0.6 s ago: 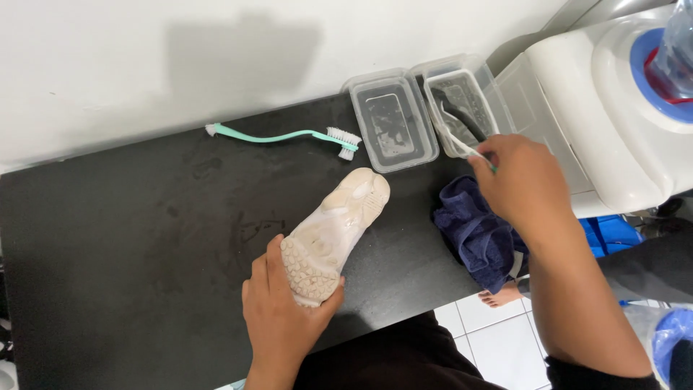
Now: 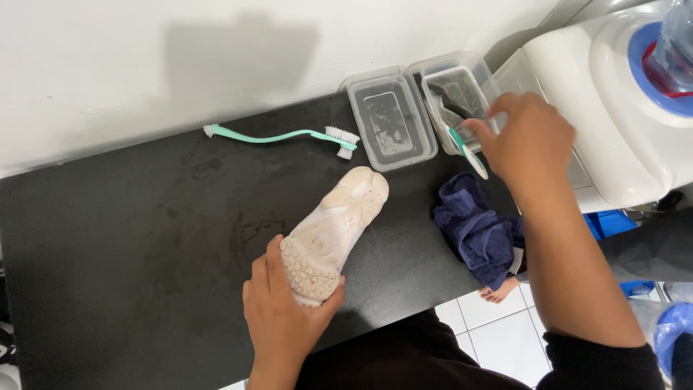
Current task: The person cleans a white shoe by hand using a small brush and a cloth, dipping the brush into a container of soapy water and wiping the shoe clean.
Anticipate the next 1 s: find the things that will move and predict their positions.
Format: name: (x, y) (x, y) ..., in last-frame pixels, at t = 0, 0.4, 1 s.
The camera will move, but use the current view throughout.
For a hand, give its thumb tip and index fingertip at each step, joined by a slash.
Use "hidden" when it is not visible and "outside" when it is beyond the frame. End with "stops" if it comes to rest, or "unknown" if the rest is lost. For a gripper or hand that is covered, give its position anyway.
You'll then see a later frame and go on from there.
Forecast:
black toothbrush: (463, 114) (486, 124) (494, 127)
right hand: (471, 121)/(493, 122) (510, 138)/(516, 137) (508, 141)/(510, 140)

